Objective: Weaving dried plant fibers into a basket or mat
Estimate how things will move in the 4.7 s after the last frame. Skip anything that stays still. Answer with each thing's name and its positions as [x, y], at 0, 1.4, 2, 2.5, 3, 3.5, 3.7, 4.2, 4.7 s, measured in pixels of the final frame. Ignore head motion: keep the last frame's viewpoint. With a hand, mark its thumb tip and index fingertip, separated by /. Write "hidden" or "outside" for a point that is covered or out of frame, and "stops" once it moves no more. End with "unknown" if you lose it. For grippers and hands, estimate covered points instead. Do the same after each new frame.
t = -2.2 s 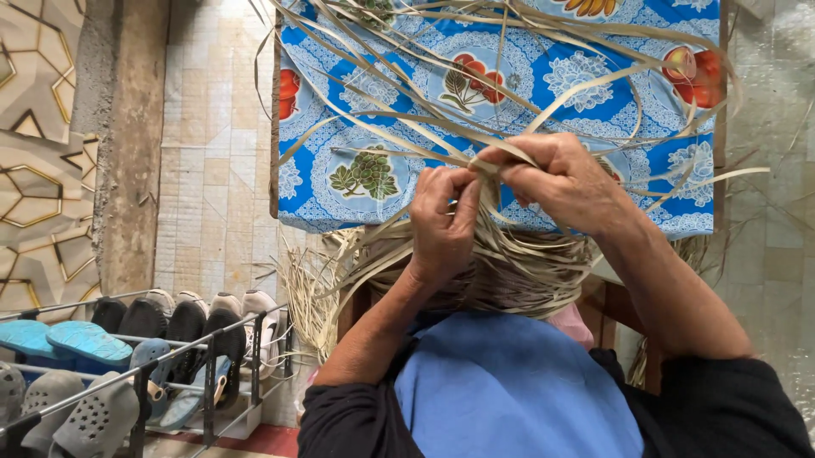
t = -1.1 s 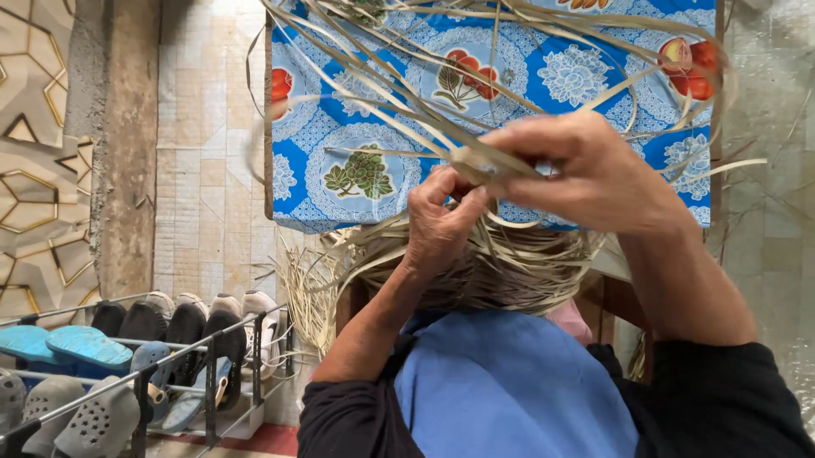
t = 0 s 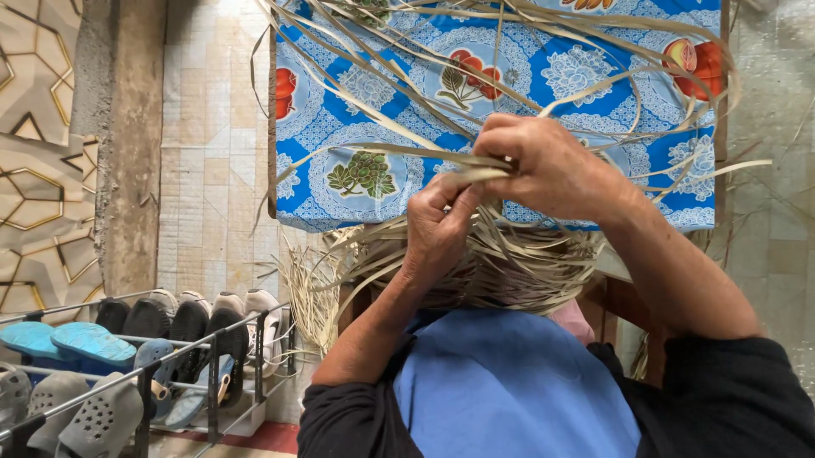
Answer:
left hand: [479, 183]/[482, 198] [485, 182]/[487, 182] [489, 183]/[487, 187] [491, 186]/[482, 193] [492, 183]/[495, 200] [477, 175]/[486, 179] [491, 177]/[492, 188] [473, 178]/[487, 187] [488, 182]/[492, 200]
right hand: [482, 180]/[479, 182] [498, 204]/[501, 203] [507, 205]/[504, 217] [499, 188]/[472, 191] [477, 172]/[474, 176] [492, 203]/[493, 202] [494, 174]/[486, 165] [494, 209]/[494, 201] [526, 215]/[528, 206]

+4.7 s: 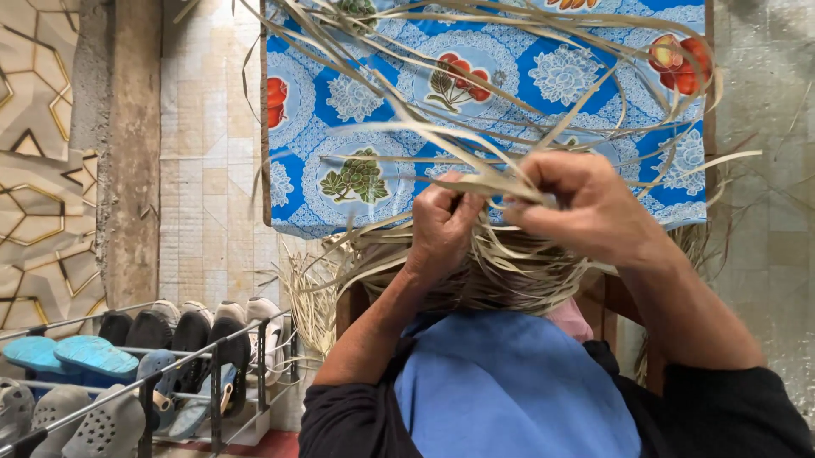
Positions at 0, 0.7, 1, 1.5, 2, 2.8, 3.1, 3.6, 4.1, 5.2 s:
partly woven dried fiber mat: [485, 252] [489, 254] [486, 252] [464, 261] [484, 253] [482, 259] [484, 260] [483, 253] [479, 249] [486, 250]
left hand: [477, 184]/[481, 201] [484, 197]/[484, 201] [489, 205]/[492, 205] [490, 180]/[483, 188] [480, 177]/[477, 185] [495, 195]/[495, 197] [497, 201]/[495, 204] [462, 177]/[466, 172] [341, 73]/[347, 75] [488, 146]/[487, 148]
right hand: [512, 215]/[514, 206] [496, 201]/[507, 218] [484, 179]/[498, 200] [493, 262]/[472, 246] [667, 262]/[695, 252] [508, 214]/[522, 154] [515, 210]/[504, 174] [491, 219]/[492, 203] [506, 206]/[504, 206] [492, 201]/[494, 193]

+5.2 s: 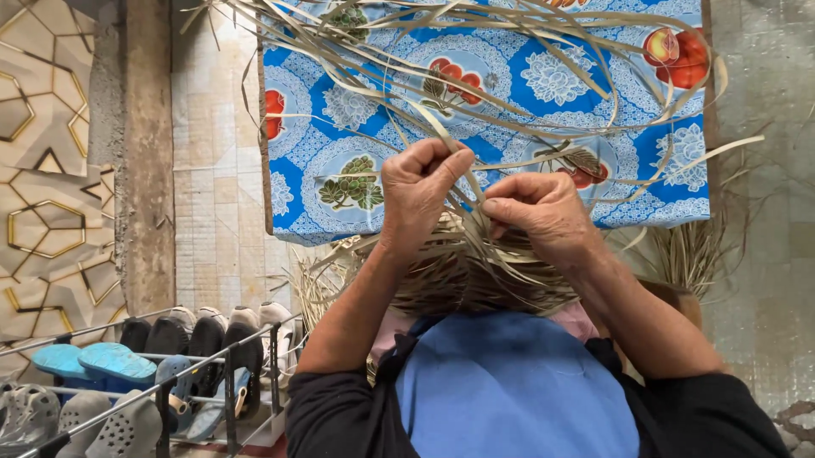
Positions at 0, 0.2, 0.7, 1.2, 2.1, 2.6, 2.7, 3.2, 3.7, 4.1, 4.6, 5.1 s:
partly woven dried fiber mat: [478, 254] [477, 253] [478, 253] [480, 251] [477, 253] [467, 253] [465, 252] [484, 247] [504, 250] [495, 249] [479, 248] [462, 245]
long dried fiber strip: hidden hidden hidden hidden hidden hidden hidden hidden [723, 88] [710, 93] [725, 114] [729, 74]
left hand: [472, 152]/[472, 154] [475, 163]/[481, 162] [477, 190]/[476, 183] [471, 173]/[472, 177] [435, 172]/[445, 191] [461, 174]/[454, 200] [458, 175]/[450, 206] [454, 161]/[443, 185] [458, 173]/[458, 177] [462, 169]/[457, 197] [439, 183]/[436, 208] [478, 263]/[475, 250]
right hand: [483, 205]/[485, 197] [482, 195]/[486, 189] [492, 198]/[493, 190] [495, 191]/[496, 193] [469, 181]/[471, 182] [462, 190]/[462, 188] [460, 200]/[461, 191] [543, 250]/[557, 267] [750, 98]/[746, 90] [715, 88]/[722, 84] outside/[794, 48] [694, 114]/[687, 98]

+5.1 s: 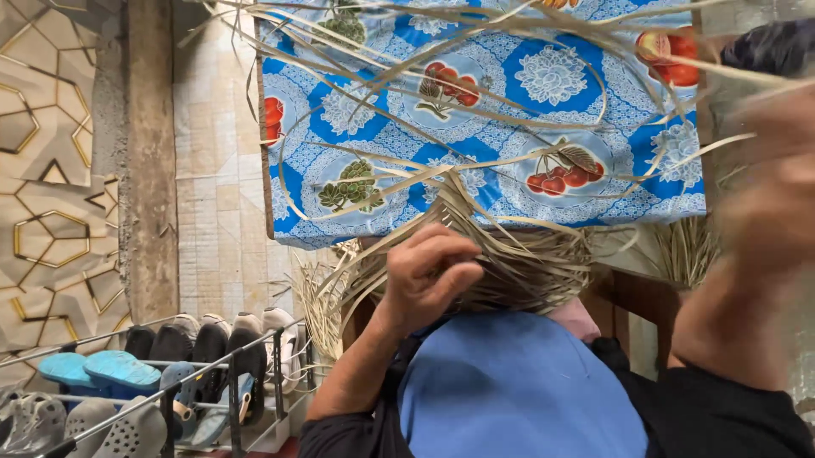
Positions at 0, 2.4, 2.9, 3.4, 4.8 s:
long dried fiber strip: [726, 71] [466, 178] [473, 209] [452, 206] [464, 158]
left hand: [480, 264]/[476, 251] [232, 143]/[117, 143] [468, 228]/[471, 216] [367, 186]/[373, 185] [405, 256]/[402, 266]

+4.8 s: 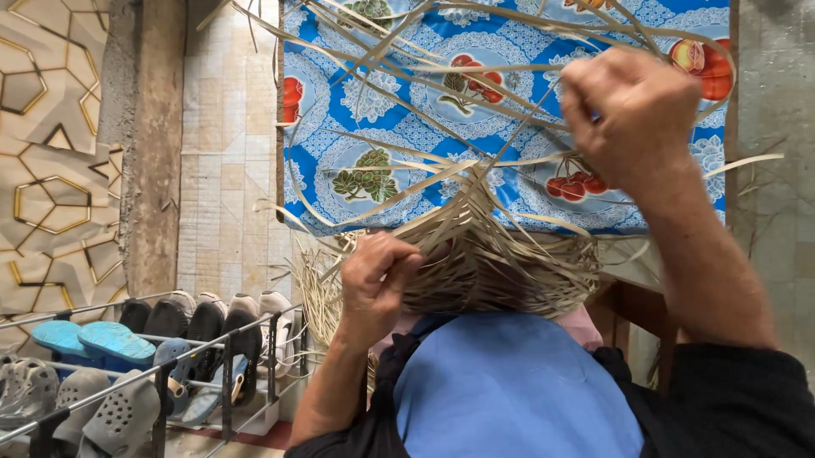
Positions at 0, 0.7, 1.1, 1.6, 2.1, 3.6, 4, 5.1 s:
partly woven dried fiber mat: [476, 248] [475, 245] [474, 249] [473, 254] [475, 264] [481, 260] [480, 265] [479, 268]
long dried fiber strip: [490, 163] [483, 159] [481, 158] [472, 182] [463, 194] [470, 190] [467, 197] [460, 181]
left hand: [422, 259]/[418, 268] [436, 194]/[442, 202] [450, 186]/[453, 185] [467, 198]/[467, 197] [463, 205]/[462, 213] [477, 206]/[479, 209] [476, 207]/[478, 220] [473, 202]/[477, 212]
right hand: [560, 73]/[562, 79] [540, 169]/[556, 134] [482, 175]/[474, 166] [479, 203]/[477, 192] [474, 176]/[480, 184] [482, 196]/[487, 196] [482, 196]/[484, 198] [470, 194]/[476, 194]

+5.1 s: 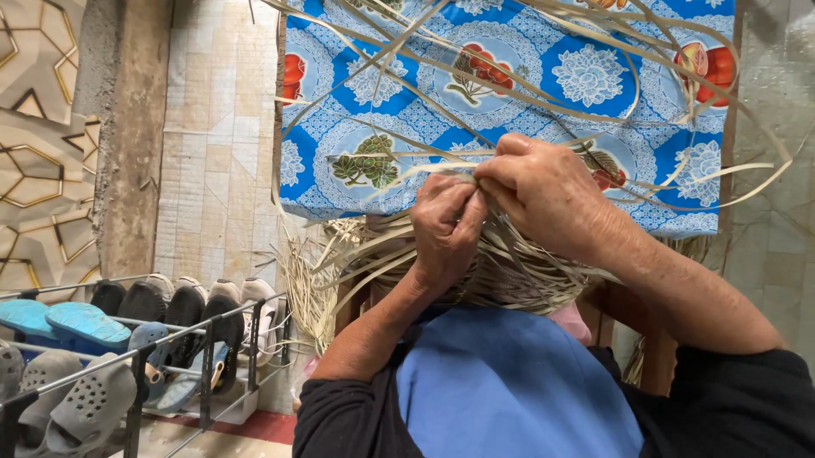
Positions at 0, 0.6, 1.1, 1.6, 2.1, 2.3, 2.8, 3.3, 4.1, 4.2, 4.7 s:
long dried fiber strip: [469, 168] [462, 171] [471, 168] [481, 170] [492, 177] [492, 176] [510, 182] [489, 175] [491, 152] [472, 154] hidden
left hand: [480, 190]/[483, 200] [485, 179]/[492, 179] [489, 179]/[493, 182] [489, 178]/[491, 182] [499, 181]/[494, 189] [494, 180]/[491, 186] [490, 179]/[487, 194] [478, 174]/[480, 180] [483, 179]/[475, 188] [480, 179]/[477, 186] [478, 179]/[470, 188]
right hand: [479, 181]/[485, 181] [485, 208]/[482, 207] [492, 186]/[511, 180] [502, 198]/[511, 185] [513, 196]/[516, 171] [515, 196]/[516, 168] [521, 204]/[525, 197] [503, 209]/[505, 216] [513, 239]/[487, 220] [524, 236]/[517, 203] [492, 179]/[495, 176]

